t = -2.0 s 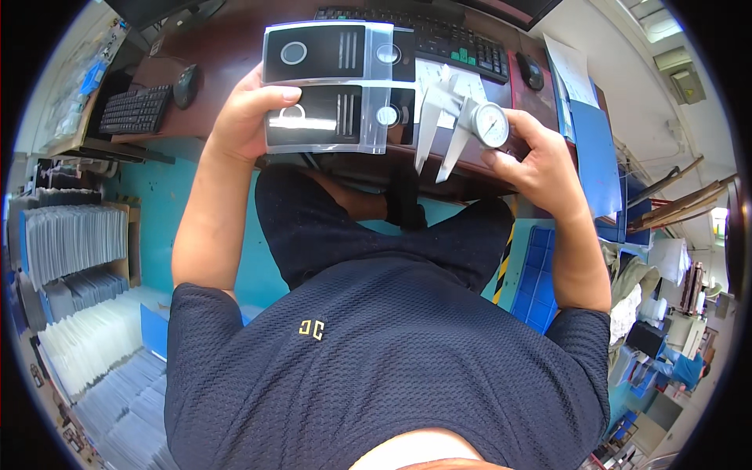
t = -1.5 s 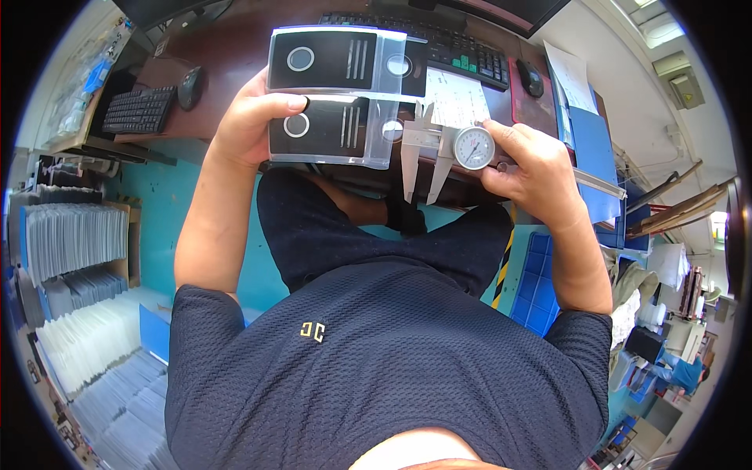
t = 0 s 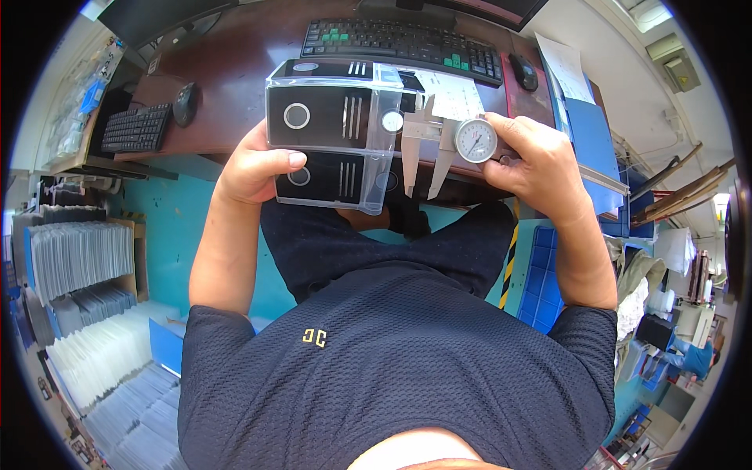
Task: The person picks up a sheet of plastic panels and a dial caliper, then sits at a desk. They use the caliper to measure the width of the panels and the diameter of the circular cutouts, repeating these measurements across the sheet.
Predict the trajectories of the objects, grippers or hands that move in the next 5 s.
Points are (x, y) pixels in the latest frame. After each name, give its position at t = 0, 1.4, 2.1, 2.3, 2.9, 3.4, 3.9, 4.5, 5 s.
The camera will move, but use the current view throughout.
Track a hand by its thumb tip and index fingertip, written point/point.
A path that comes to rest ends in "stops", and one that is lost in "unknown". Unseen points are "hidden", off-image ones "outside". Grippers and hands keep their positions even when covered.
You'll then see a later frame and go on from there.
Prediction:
clear plastic sheet of black panels: (341, 129) (404, 101) (411, 143) (413, 146) (414, 151) (408, 155) (408, 167) (391, 183) (371, 150)
metal dial caliper: (476, 140) (489, 82) (479, 84) (475, 88) (467, 93) (463, 91) (469, 83) (470, 92) (471, 144)
left hand: (297, 161)/(317, 109) (382, 155)/(335, 71) (388, 132)/(365, 114) (392, 136)/(368, 115) (383, 138)/(380, 133) (394, 145)/(395, 141) (390, 153)/(397, 139) (361, 160)/(378, 151) (333, 131)/(342, 119)
right hand: (493, 157)/(487, 119) (445, 98)/(462, 100) (429, 108)/(444, 105) (427, 107)/(443, 105) (426, 109)/(440, 111) (423, 110)/(436, 110) (439, 97)/(443, 104) (440, 102)/(439, 114) (438, 168)/(442, 160)

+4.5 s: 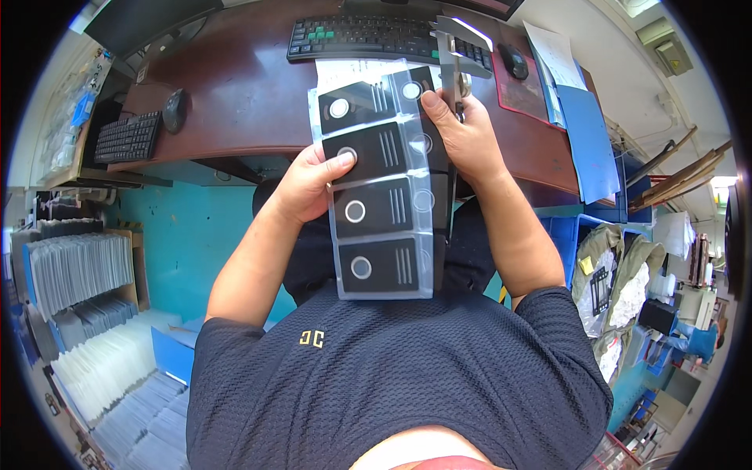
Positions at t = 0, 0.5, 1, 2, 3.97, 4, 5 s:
clear plastic sheet of black panels: (382, 179) (360, 147) (329, 170) (321, 191) (320, 156) stops
metal dial caliper: (457, 82) (461, 135) (481, 136) (449, 141) stops
left hand: (350, 157)/(367, 147) (321, 129)/(329, 117) (297, 151)/(299, 125) (288, 187)/(296, 157) (284, 132)/(288, 101) stops
right hand: (427, 94)/(426, 106) (428, 160)/(432, 152) (454, 180)/(465, 153) (464, 155)/(460, 120) (462, 159)/(456, 123) stops

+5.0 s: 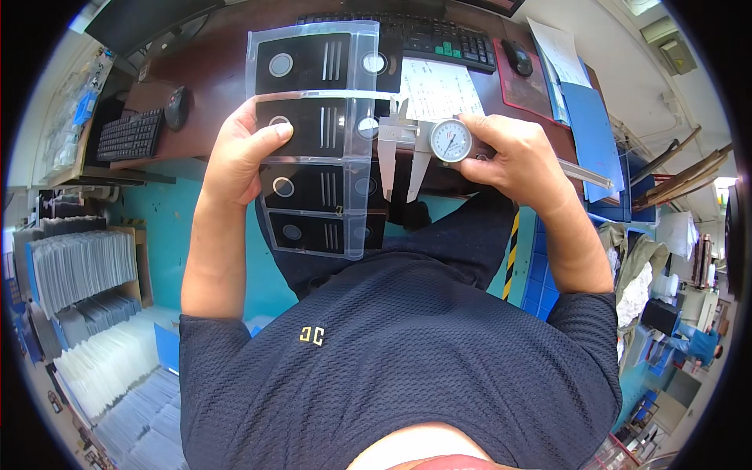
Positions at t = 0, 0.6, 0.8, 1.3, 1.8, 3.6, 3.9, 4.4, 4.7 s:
clear plastic sheet of black panels: (323, 153) (323, 150) (324, 150) (312, 122) (315, 113) (306, 83) (312, 78) stops
metal dial caliper: (451, 140) (451, 140) (451, 140) (448, 152) (449, 149) (447, 157) (450, 155) (448, 158) (453, 150)
left hand: (289, 125)/(293, 92) (288, 127)/(295, 96) (290, 127)/(295, 95) (270, 90)/(282, 71) (276, 78)/(289, 63) (262, 36)/(277, 26) (277, 26)/(291, 14) (272, 32)/(282, 28) (267, 39)/(277, 35)
right hand: (463, 157)/(461, 119) (465, 155)/(461, 119) (464, 155)/(460, 119) (461, 165)/(455, 128) (462, 165)/(456, 129) (462, 174)/(454, 135) (463, 172)/(456, 133) (463, 175)/(456, 135) (466, 165)/(461, 125)

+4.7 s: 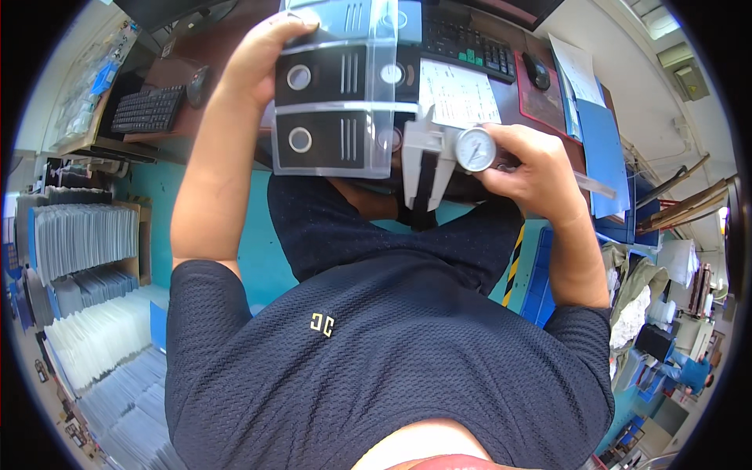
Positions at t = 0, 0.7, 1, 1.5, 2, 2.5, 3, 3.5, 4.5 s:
clear plastic sheet of black panels: (347, 68) (392, 102) (420, 90) (486, 68) (476, 46) (483, 47) (489, 35) (487, 49) (447, 98)
metal dial caliper: (475, 149) (489, 58) (501, 11) outside outside (553, 21) (551, 20) (536, 55) (515, 24)
left hand: (309, 25)/(319, 23) (338, 45)/(352, 37) outside outside (501, 50)/(479, 44) (475, 54)/(464, 50) (475, 117)/(466, 104) (448, 103)/(442, 99) (371, 57)/(434, 62)
right hand: (485, 164)/(484, 127) (452, 77)/(461, 67) (464, 23)/(466, 27) outside outside outside outside outside (482, 26)/(480, 28)

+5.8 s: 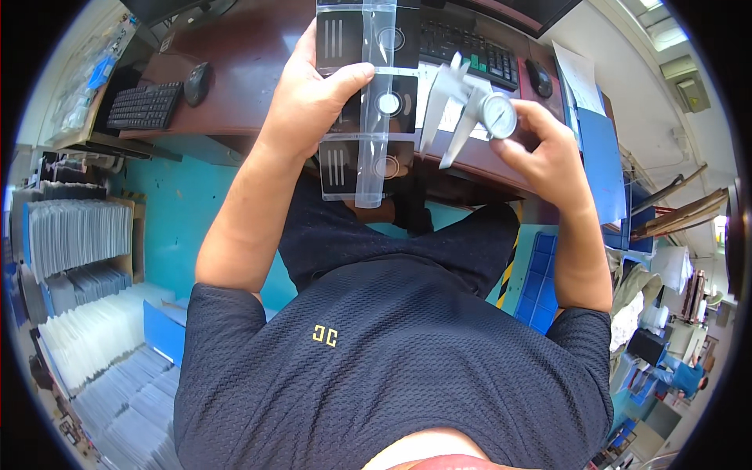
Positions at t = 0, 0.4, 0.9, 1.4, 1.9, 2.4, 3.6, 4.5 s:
clear plastic sheet of black panels: (370, 94) (381, 103) (379, 112) (379, 120) (381, 119) stops
metal dial caliper: (496, 115) (480, 144) (471, 155) (467, 160) (466, 160) (469, 154) stops
left hand: (372, 65)/(358, 24) (385, 87)/(365, 29) (381, 102)/(360, 44) (382, 110)/(362, 54) (383, 109)/(367, 58) (387, 101)/(372, 54) (391, 102)/(374, 56) (386, 99)/(378, 59)
right hand: (496, 142)/(501, 113) (493, 161)/(491, 125) (486, 171)/(483, 135) stops

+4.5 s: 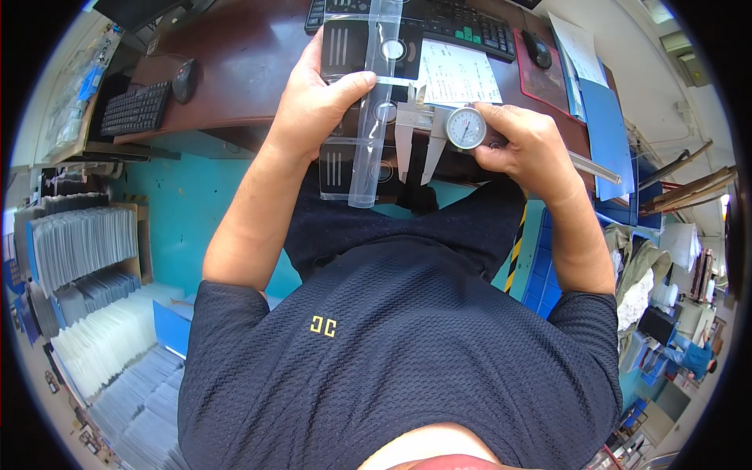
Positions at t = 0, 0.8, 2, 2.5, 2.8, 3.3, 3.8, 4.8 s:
clear plastic sheet of black panels: (370, 90) (370, 89) (362, 55) (351, 58) (366, 91) (366, 111) (367, 112) (396, 106)
metal dial caliper: (466, 127) (466, 125) (461, 129) (450, 138) (474, 129) (473, 129) (474, 128) (506, 132)
left hand: (371, 74)/(359, 35) (372, 73)/(357, 31) (368, 20)/outside (352, 45)/(346, 19) (360, 95)/(352, 60) (361, 118)/(353, 79) (363, 118)/(354, 79) (396, 113)/(382, 68)
right hand: (479, 142)/(475, 106) (480, 138)/(476, 105) (475, 142)/(470, 106) (472, 154)/(468, 123) (489, 149)/(491, 121) (490, 148)/(491, 120) (490, 147)/(492, 119) (515, 150)/(516, 120)

